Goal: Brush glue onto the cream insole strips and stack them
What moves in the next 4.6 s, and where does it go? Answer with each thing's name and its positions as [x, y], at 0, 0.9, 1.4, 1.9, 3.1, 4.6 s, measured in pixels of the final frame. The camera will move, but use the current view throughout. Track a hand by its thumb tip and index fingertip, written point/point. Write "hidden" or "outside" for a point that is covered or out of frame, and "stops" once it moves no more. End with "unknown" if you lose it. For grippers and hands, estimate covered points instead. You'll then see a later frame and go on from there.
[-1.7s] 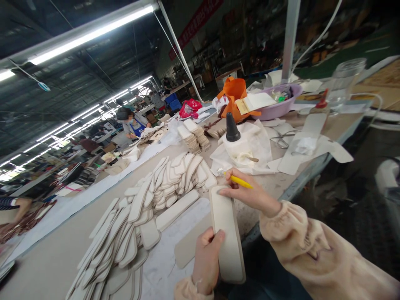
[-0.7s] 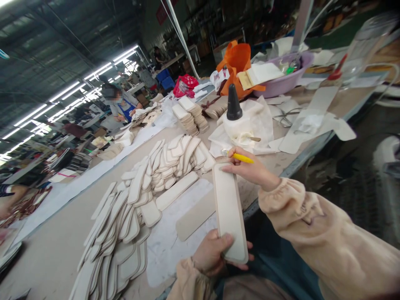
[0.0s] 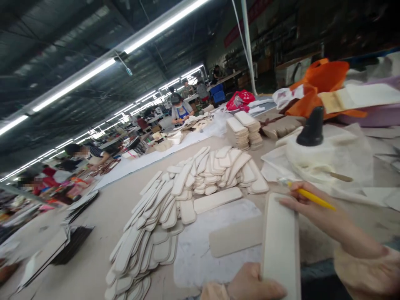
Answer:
yellow-handled glue brush: [309, 195] [294, 197] [289, 197] [281, 228] [270, 235] [233, 243]
cream insole strip with beige border: [281, 248] [179, 178] [183, 174] stops
left hand: [283, 293]/[292, 291] [178, 172]/[179, 169] [179, 173]/[175, 171] [216, 255]/[214, 236] [212, 252]/[214, 250] [210, 251]/[213, 253]
right hand: [281, 197]/[290, 193] [275, 196]/[282, 194] [276, 195]/[276, 195] [268, 221]/[264, 221] [262, 229]/[269, 232] [226, 236]/[230, 246]

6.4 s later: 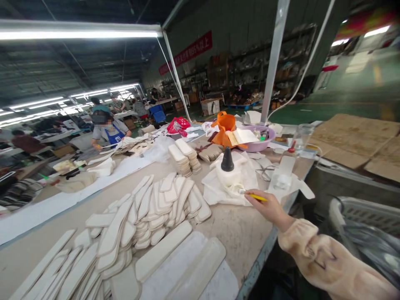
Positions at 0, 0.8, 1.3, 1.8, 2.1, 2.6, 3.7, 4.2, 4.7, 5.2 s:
yellow-handled glue brush: [254, 196] [246, 198] stops
plain cream insole strip: [164, 249] [164, 249] [164, 249] [158, 245] [164, 261] [208, 292] [197, 277] stops

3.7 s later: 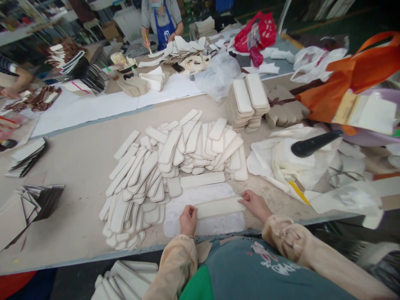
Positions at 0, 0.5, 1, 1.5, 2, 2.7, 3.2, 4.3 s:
right hand: [241, 200]/[243, 198] [240, 200]/[242, 199] [240, 200]/[242, 198] [239, 200]/[242, 198] [240, 200]/[242, 198] [240, 200]/[242, 199] [240, 200]/[239, 195] [238, 207]/[234, 193]

